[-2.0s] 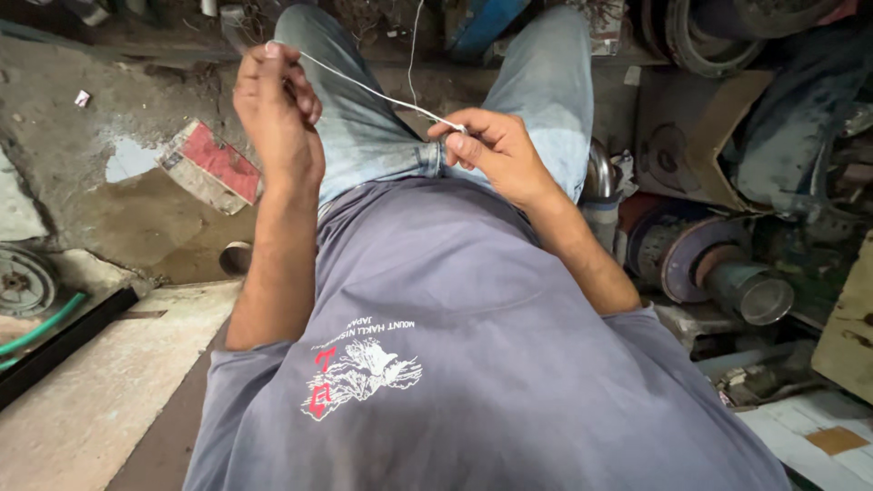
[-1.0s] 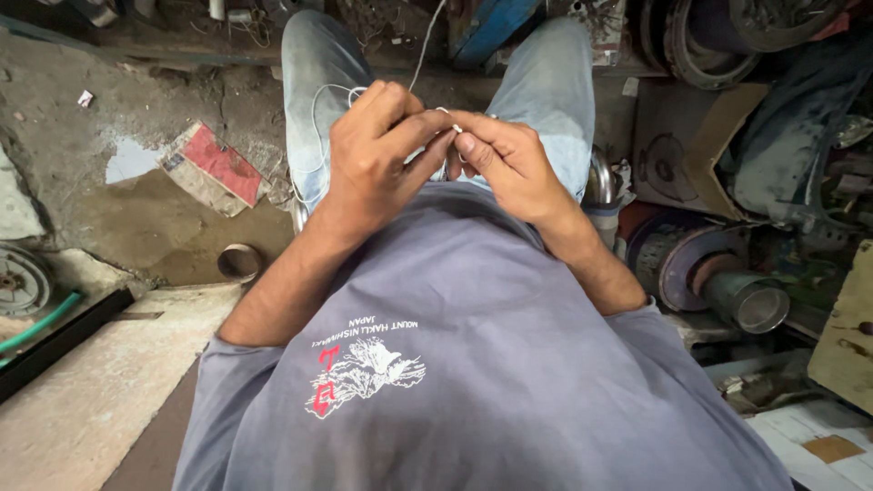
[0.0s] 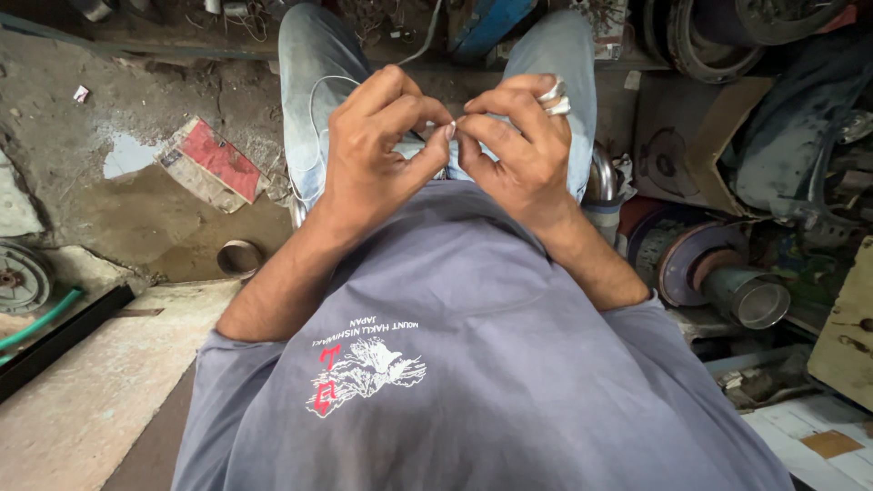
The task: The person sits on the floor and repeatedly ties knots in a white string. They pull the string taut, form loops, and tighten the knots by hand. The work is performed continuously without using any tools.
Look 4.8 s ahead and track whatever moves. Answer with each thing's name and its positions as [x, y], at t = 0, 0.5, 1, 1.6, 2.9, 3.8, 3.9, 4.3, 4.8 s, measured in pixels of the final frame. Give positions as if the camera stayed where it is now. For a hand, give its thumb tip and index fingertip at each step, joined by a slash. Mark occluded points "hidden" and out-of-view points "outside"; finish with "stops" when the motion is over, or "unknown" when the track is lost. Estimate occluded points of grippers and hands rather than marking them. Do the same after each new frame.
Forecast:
white string: [452, 127] [448, 119] [450, 130] [440, 120] [446, 127] [450, 121] [450, 127] [452, 121] [449, 109]
left hand: [448, 129]/[442, 119] [445, 126]/[435, 114] [444, 137]/[442, 120] [437, 124]/[423, 116] [440, 129]/[431, 125] [446, 112]/[437, 108] [445, 113]/[436, 109] [444, 117]/[436, 107] [445, 116]/[437, 100]

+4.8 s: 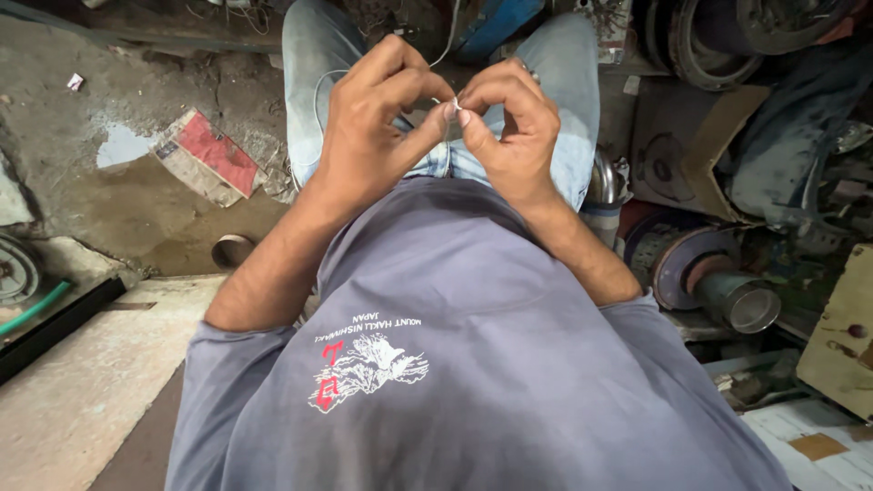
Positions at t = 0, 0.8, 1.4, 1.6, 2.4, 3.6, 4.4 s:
left hand: [450, 114]/[443, 97] [452, 115]/[443, 108] [449, 108]/[439, 99] [449, 111]/[439, 104] [446, 104]/[445, 107] [425, 101]/[419, 99] [435, 94]/[431, 92]
right hand: [458, 110]/[467, 107] [464, 112]/[469, 107] [465, 106]/[471, 102] [464, 104]/[470, 101] [454, 114]/[462, 108] [472, 103]/[482, 98] [496, 87]/[494, 79]

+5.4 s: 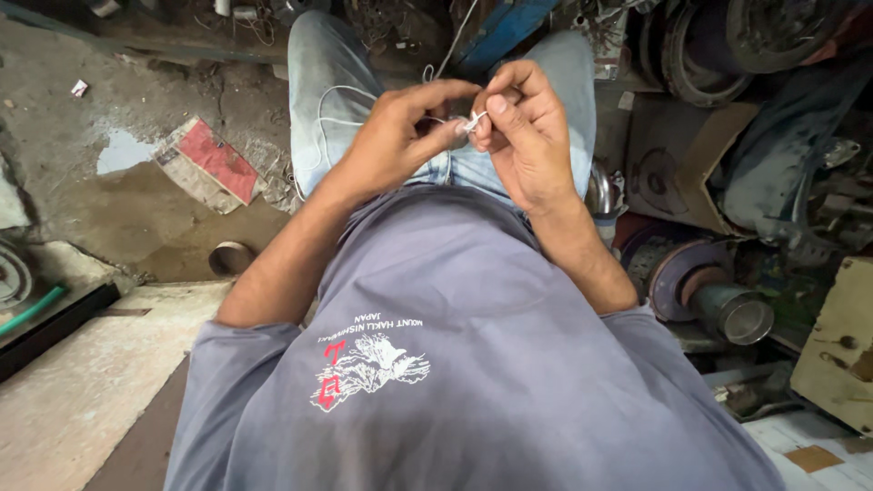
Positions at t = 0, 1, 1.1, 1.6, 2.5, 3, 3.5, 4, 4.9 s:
white string: [471, 124] [447, 81] [448, 83] [432, 105] [387, 118] [435, 116] [464, 116] [476, 113] [491, 136]
left hand: [460, 129]/[468, 90] [342, 53]/[339, 63] [351, 57]/[349, 66] [429, 112]/[424, 114] [370, 91]/[369, 102] [407, 78]/[399, 81] [453, 115]/[449, 94] [463, 113]/[464, 108] [481, 142]/[481, 131]
right hand: [500, 98]/[501, 85] [584, 79]/[599, 70] [594, 75]/[608, 69] [502, 108]/[516, 78] [427, 147]/[423, 133] [451, 137]/[449, 136] [479, 132]/[474, 121] [484, 129]/[478, 115] [494, 146]/[492, 135]

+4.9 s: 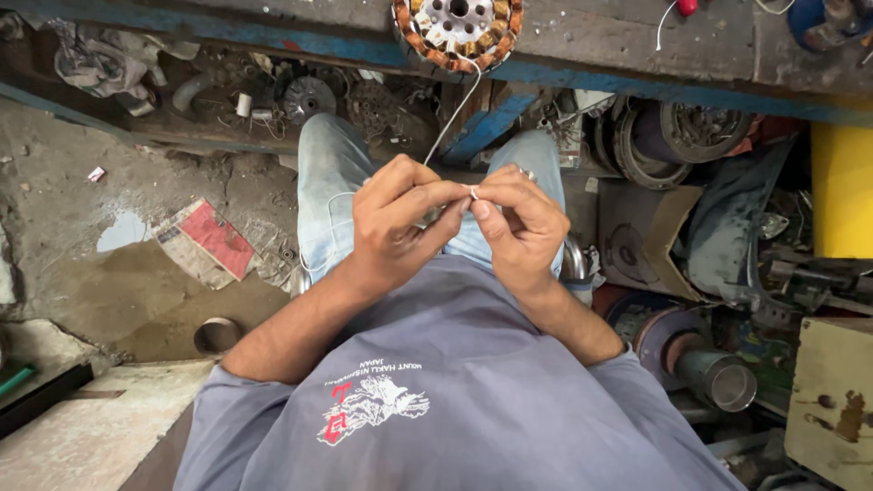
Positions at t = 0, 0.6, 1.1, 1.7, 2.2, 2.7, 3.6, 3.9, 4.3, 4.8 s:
white string: [472, 192] [474, 205] [490, 166] [447, 145] [456, 150] [464, 137] [467, 143] [495, 144] [500, 142] [471, 135]
left hand: [464, 197]/[464, 187] [465, 213]/[468, 201] [481, 173]/[481, 156] [480, 145]/[465, 132] [484, 149]/[479, 132] [485, 147]/[478, 131] [489, 146]/[479, 129] [496, 146]/[490, 132] [495, 143]/[485, 134] [490, 136]/[486, 122]
right hand: [475, 201]/[473, 192] [478, 208]/[478, 206] [489, 170]/[496, 164] [503, 137]/[518, 126] [495, 135]/[501, 129] [485, 139]/[502, 134] [466, 141]/[500, 136] [490, 144]/[513, 137] [501, 137]/[519, 131] [494, 127]/[510, 123]

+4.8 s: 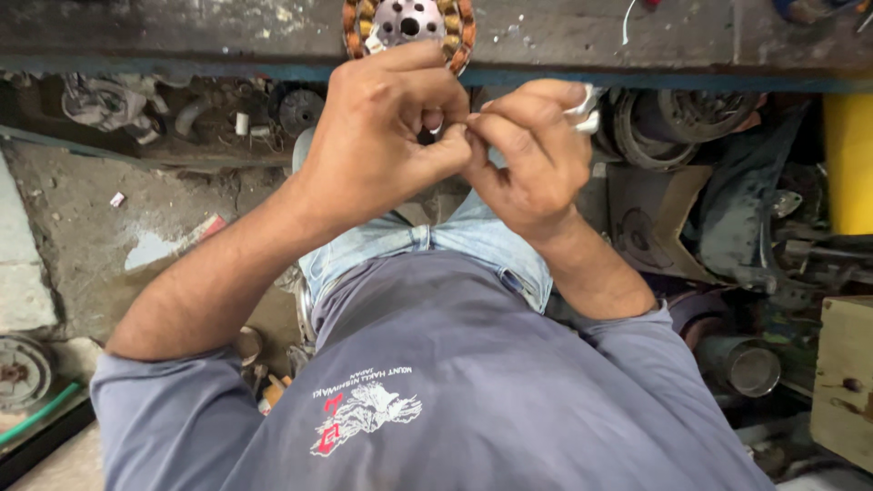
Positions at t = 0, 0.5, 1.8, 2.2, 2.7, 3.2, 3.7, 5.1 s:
white string: [439, 130] [462, 126] [430, 141] [470, 142] [478, 112] [453, 109] [449, 107] [437, 98]
left hand: [458, 129]/[452, 115] [455, 133]/[446, 121] [453, 147]/[437, 128] [463, 144]/[451, 133] [466, 115]/[461, 99] [459, 133]/[471, 108] [454, 141]/[470, 106] [461, 160]/[461, 153]
right hand: [464, 120]/[476, 113] [453, 125]/[475, 127] [436, 131]/[468, 135] [451, 138]/[475, 138] [486, 127]/[490, 123] [465, 115]/[470, 112] [462, 121]/[465, 115] [462, 160]/[455, 159]

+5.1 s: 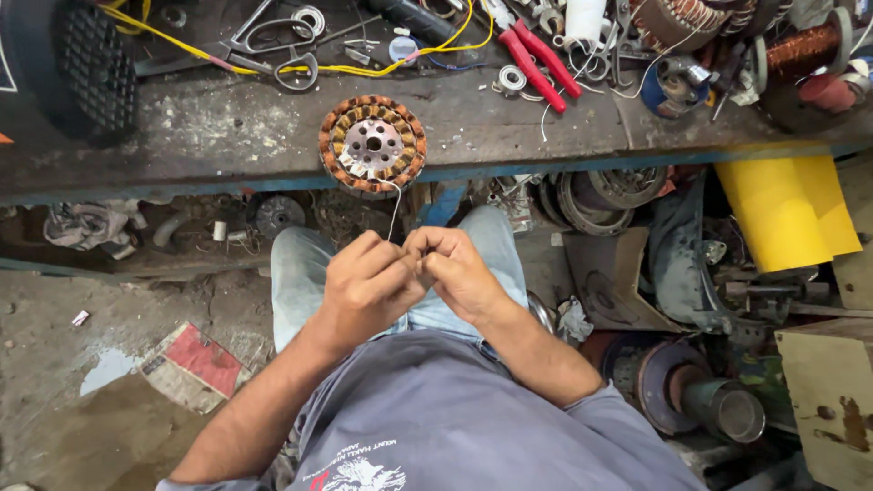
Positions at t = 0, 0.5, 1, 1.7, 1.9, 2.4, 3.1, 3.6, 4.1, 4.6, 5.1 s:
white string: [394, 221] [408, 261] [407, 255] [410, 252] [383, 271] [386, 276] [387, 261] [390, 266] [394, 266] stops
left hand: [418, 267]/[416, 264] [410, 263]/[403, 256] [410, 256]/[400, 248] [405, 256]/[402, 251] [405, 261]/[401, 251] [409, 267]/[404, 258] [405, 266]/[398, 255] [407, 277]/[400, 265] [413, 277]/[407, 265] [423, 273]/[417, 263] [424, 272]/[417, 270]
right hand: [421, 263]/[415, 263] [414, 255]/[411, 251] [415, 252]/[411, 241] [418, 254]/[425, 240] [421, 255]/[432, 248] [415, 256]/[420, 256] [420, 266]/[427, 260] [416, 265]/[426, 262] [415, 264]/[430, 261] [414, 265]/[434, 261] [425, 271]/[440, 267]

